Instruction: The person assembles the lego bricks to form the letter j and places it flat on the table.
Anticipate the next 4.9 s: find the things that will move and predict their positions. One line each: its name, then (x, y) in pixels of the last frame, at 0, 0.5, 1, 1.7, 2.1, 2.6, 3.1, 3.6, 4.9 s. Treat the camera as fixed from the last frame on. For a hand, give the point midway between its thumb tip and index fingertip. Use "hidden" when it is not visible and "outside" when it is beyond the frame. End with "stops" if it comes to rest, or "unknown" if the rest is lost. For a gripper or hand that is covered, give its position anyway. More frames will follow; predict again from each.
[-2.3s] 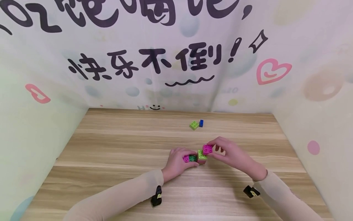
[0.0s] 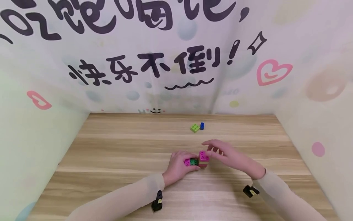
lime green square lego brick: (195, 128) (195, 128) (195, 128) (195, 129) (195, 132) (200, 136) (207, 140) (209, 147) (205, 153)
right hand: (204, 149) (204, 133) (200, 127) (194, 128) (196, 131) (200, 137) (208, 140) (210, 148) (205, 154)

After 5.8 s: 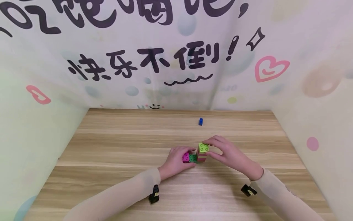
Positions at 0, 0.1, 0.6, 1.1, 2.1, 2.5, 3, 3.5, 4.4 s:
magenta square lego brick: (202, 154) (202, 154) (202, 152) (201, 142) stops
lime green square lego brick: (204, 148) (203, 148) (203, 145) (201, 136) (198, 138) stops
left hand: (195, 156) (194, 156) (188, 157) (187, 155) (186, 158) (187, 159) (188, 160) (187, 159) (179, 160)
right hand: (204, 149) (204, 149) (204, 145) (202, 136) (198, 138) (199, 140) (199, 140) (199, 137) (197, 122)

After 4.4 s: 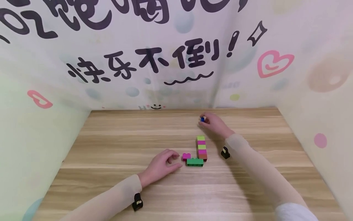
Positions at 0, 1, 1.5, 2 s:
small blue lego brick: (203, 119) (200, 131) stops
left hand: (180, 161) (177, 158) (175, 155) (175, 154)
right hand: (199, 121) (199, 130) (200, 132) (201, 133)

